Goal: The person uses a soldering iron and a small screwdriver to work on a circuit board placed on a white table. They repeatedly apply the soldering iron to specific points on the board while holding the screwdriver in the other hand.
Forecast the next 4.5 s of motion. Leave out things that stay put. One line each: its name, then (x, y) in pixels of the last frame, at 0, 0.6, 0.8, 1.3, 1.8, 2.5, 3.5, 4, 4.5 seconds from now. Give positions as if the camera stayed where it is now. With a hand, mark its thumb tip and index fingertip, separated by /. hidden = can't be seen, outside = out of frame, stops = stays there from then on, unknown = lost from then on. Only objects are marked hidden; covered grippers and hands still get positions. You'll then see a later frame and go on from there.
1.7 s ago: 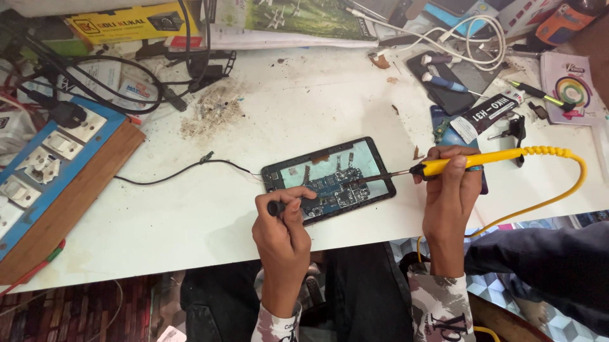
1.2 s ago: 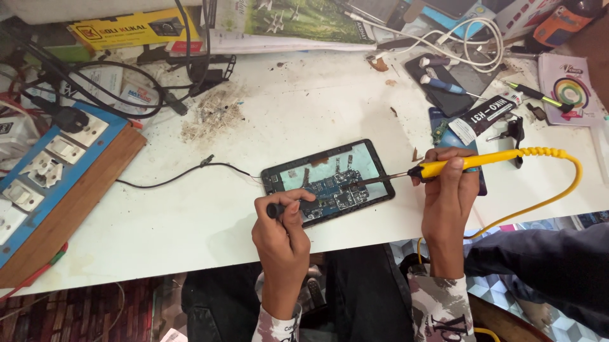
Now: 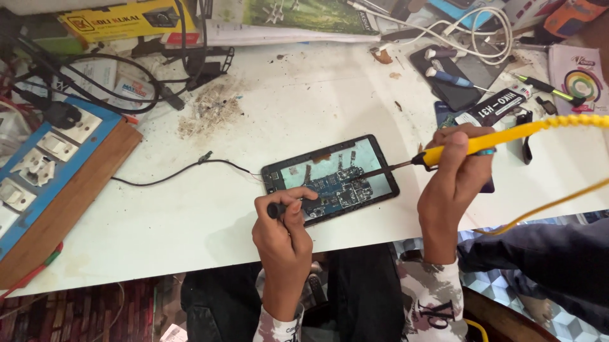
yellow soldering iron: (470, 146) (479, 178) stops
right hand: (461, 135)/(448, 140) (470, 158)/(456, 168) (465, 164)/(450, 172) (468, 167)/(455, 171) (469, 166)/(454, 169) (471, 165)/(456, 170) (470, 164)/(456, 169) (472, 167)/(456, 170) (467, 164)/(454, 168)

